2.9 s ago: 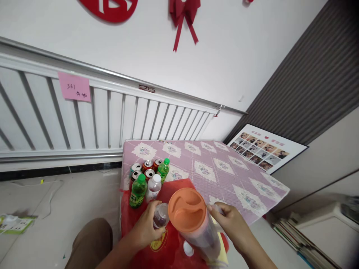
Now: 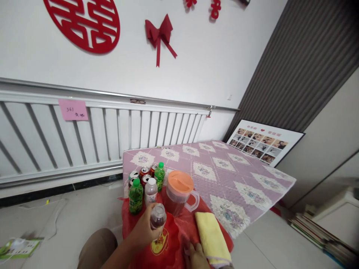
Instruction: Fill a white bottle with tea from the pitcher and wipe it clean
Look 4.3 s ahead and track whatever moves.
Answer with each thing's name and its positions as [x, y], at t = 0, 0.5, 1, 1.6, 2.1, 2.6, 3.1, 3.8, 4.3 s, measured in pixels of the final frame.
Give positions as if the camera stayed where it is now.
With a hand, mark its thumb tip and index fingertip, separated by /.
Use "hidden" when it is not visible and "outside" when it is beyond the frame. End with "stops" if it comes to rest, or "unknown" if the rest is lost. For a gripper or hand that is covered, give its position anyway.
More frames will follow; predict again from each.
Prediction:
white bottle cap: hidden [185, 258] [177, 237] [165, 209] [161, 209] [159, 209] stops

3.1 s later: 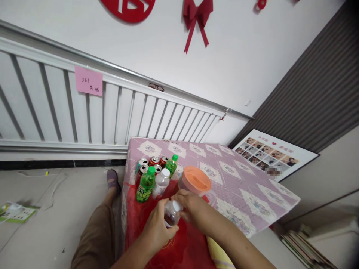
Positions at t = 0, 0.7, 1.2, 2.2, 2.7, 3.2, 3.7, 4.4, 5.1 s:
clear tea bottle with white label: [171, 215] [169, 217] [170, 217] [169, 216] [169, 217] [168, 218] [166, 220] [170, 218] [176, 224]
white bottle cap: [177, 205] [177, 205] [177, 207] [177, 208] [174, 207] [173, 205] [170, 205] [172, 204] [178, 208]
left hand: [174, 226]/[169, 201] [172, 226]/[167, 201] [172, 224]/[167, 201] [173, 222]/[167, 201] [173, 224]/[167, 200] [171, 230]/[165, 195] [171, 230]/[162, 203] [175, 226]/[166, 204] [177, 218]/[169, 198]

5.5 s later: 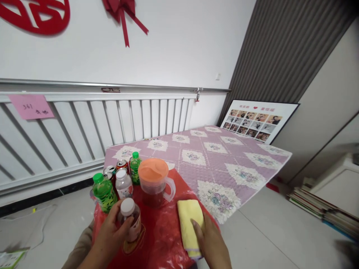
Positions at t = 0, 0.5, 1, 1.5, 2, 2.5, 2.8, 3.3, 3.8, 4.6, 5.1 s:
clear tea bottle with white label: [131, 222] [130, 222] [124, 222] [124, 222] [124, 222] [125, 223] [128, 222] [127, 218] [129, 216] [126, 216] [124, 216]
white bottle cap: [127, 206] [128, 204] [124, 203] [124, 203] [124, 203] [132, 203] [132, 203] [134, 202] [137, 201] [133, 202] [130, 203]
folded yellow cloth: [191, 226] [191, 226] [191, 226] [191, 226] [191, 226] [191, 226] [191, 226] [190, 228] [167, 236] [117, 224] [129, 247]
left hand: [131, 213]/[128, 201] [124, 216]/[122, 199] [83, 195]/[89, 214] [96, 200]/[97, 221] [104, 205]/[100, 223] [120, 220]/[116, 197] [127, 222]/[123, 197] [130, 224]/[127, 199] [133, 225]/[132, 197] unknown
right hand: [195, 219]/[198, 212] [194, 214]/[196, 210] [140, 202]/[147, 219] [136, 202]/[137, 223] [135, 203]/[134, 226] [185, 212]/[187, 208] [200, 211]/[204, 207] [189, 218]/[196, 208] [164, 237]/[170, 226] [129, 230]/[119, 219] [134, 251]/[132, 235]

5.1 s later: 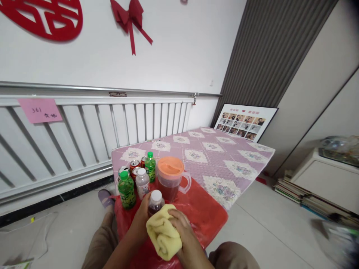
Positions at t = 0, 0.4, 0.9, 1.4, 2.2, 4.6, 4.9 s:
clear tea bottle with white label: [155, 207] [151, 210] [152, 207] [151, 212] [150, 213] [153, 215] [154, 215]
white bottle cap: [156, 197] [152, 196] [151, 196] [151, 197] [150, 198] [149, 200] [152, 201]
folded yellow cloth: [164, 232] [172, 213] [168, 235] [176, 218] [174, 224] [184, 204] [178, 210]
left hand: [163, 212]/[156, 193] [160, 216]/[157, 192] [157, 218]/[155, 192] [151, 213]/[151, 194] [148, 216]/[153, 196] [154, 216]/[148, 195] [153, 220]/[156, 197]
right hand: [167, 235]/[164, 223] [170, 214]/[172, 198] [170, 233]/[168, 218] [181, 201]/[174, 197] [174, 209]/[174, 202] [174, 196]/[168, 192] [167, 202]/[161, 195]

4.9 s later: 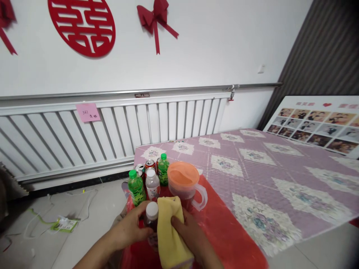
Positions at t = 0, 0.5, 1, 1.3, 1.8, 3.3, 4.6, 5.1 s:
clear tea bottle with white label: [152, 226] [152, 225] [155, 227] [154, 227] [155, 226] hidden [147, 219] [153, 223]
folded yellow cloth: [173, 233] [175, 231] [181, 237] [175, 234] [180, 235] [178, 230] [164, 234] [163, 258]
left hand: [151, 231]/[159, 206] [155, 226]/[150, 202] [152, 230]/[157, 201] [156, 230]/[159, 209] [153, 232]/[155, 200] unknown
right hand: [170, 216]/[166, 205] [175, 213]/[171, 203] [178, 222]/[174, 209] [174, 214]/[169, 203] [178, 219]/[176, 208] [177, 213]/[174, 205] [161, 239]/[164, 216] [160, 268]/[156, 255]

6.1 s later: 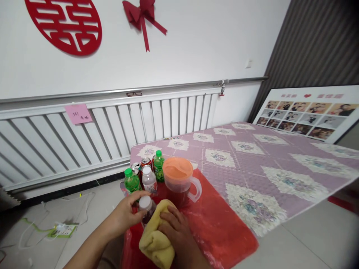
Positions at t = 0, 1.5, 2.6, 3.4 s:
folded yellow cloth: [158, 235] [175, 223] [161, 226] [155, 225]
right hand: [159, 235]/[156, 229] [176, 220]/[176, 210] [163, 226]/[164, 216] [158, 223]/[158, 211]

